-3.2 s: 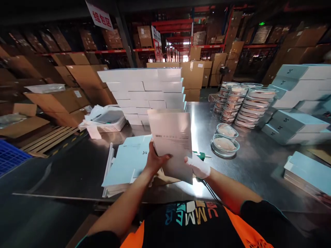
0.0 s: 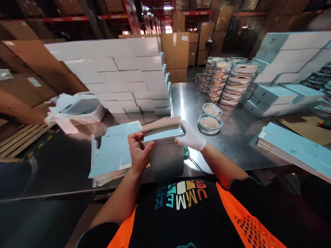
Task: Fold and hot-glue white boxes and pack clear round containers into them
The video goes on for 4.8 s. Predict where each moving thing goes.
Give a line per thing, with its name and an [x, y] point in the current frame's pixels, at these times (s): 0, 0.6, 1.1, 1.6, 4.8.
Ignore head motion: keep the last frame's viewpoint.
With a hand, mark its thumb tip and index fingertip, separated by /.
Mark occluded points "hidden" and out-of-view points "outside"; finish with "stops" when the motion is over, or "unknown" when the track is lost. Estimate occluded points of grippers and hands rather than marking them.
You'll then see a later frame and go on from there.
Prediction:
white and light-blue box: [164, 146] [135, 118] [161, 133] [169, 143] [164, 149]
clear round container: [210, 125] [211, 123] [208, 114] [167, 126] hidden
left hand: [155, 142]/[146, 133] [136, 134]/[108, 104] [156, 152]/[144, 138] [167, 162]/[155, 145] [154, 147]/[145, 137]
right hand: [169, 140]/[168, 124] [196, 128]/[199, 119] [219, 114]/[217, 114] [184, 141]/[184, 121] [169, 149]/[167, 133]

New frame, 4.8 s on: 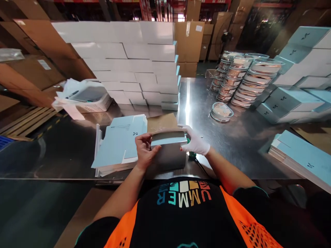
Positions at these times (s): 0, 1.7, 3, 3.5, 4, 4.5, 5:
white and light-blue box: [169, 147] [188, 102] stops
white and light-blue box: [120, 141] [162, 126] [161, 136] [165, 135] [170, 146] [170, 150] hidden
green hot glue gun: [191, 154] [191, 154] [208, 118] [188, 130] [192, 141] [197, 143] [197, 143]
left hand: [159, 146]/[151, 134] [162, 135]/[149, 117] [148, 134]/[144, 126] [168, 141]/[160, 130] [154, 134]/[153, 128] [160, 140]/[160, 136] unknown
right hand: [175, 148]/[173, 131] [186, 127]/[172, 111] [201, 135]/[200, 126] [187, 142]/[192, 143] [191, 124]/[190, 130] [184, 142]/[181, 138] [217, 110]/[219, 112]

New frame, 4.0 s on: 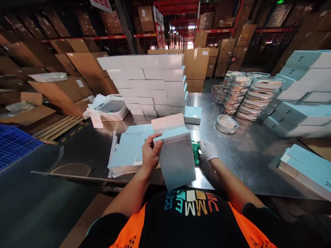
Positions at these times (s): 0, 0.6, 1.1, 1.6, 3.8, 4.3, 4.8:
white and light-blue box: [175, 153] [177, 156] hidden hidden [180, 147] [184, 149] [182, 150]
green hot glue gun: [196, 149] [199, 149] [199, 149] [199, 149] [204, 149] [207, 149] [210, 150]
clear round container: [227, 124] [227, 124] [228, 124] [215, 132] hidden hidden hidden
left hand: [162, 140]/[161, 135] [167, 146]/[167, 142] unknown
right hand: [195, 134]/[194, 139] [187, 149]/[185, 145] [220, 122]/[222, 124] [223, 125]/[222, 127] [204, 158]/[206, 158] unknown

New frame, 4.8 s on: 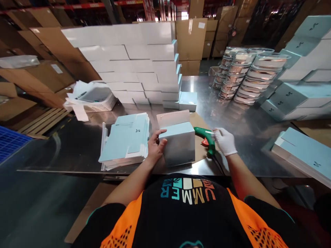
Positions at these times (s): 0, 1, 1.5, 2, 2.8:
white and light-blue box: [177, 140] [177, 144] [196, 96] [189, 96] [189, 96]
stack of clear round containers: [257, 80] [257, 80] [257, 80] [260, 81] [271, 97]
left hand: [166, 139]/[165, 132] [169, 158]/[169, 147] [155, 140]/[141, 122] [174, 160]/[177, 146] [174, 157]/[176, 147]
right hand: [207, 127]/[206, 127] [184, 156]/[184, 135] [199, 101]/[203, 100] [242, 72]/[243, 76] [320, 75]/[310, 83]

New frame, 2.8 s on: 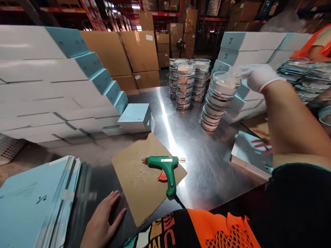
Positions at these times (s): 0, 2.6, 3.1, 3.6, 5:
white and light-blue box: [31, 200] outside [96, 193] [93, 203] [94, 205]
green hot glue gun: [164, 167] [164, 167] [164, 167] [164, 167] [131, 206]
stack of clear round containers: [218, 101] [218, 128] stops
left hand: [120, 209]/[121, 193] outside [72, 238]/[82, 182] outside/[51, 230] outside/[43, 211]
right hand: [246, 79]/[241, 87] [158, 165]/[163, 135] outside/[69, 208] [63, 240]/[89, 206] [119, 227]/[126, 221]

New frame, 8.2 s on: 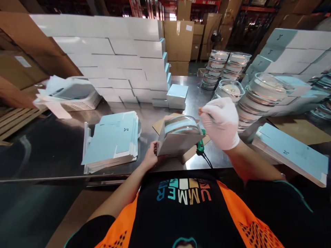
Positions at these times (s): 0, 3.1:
green hot glue gun: [200, 147] [197, 138]
left hand: [168, 156]/[159, 143] [160, 137]/[158, 131]
right hand: [205, 112]/[207, 102] [197, 125]/[194, 125]

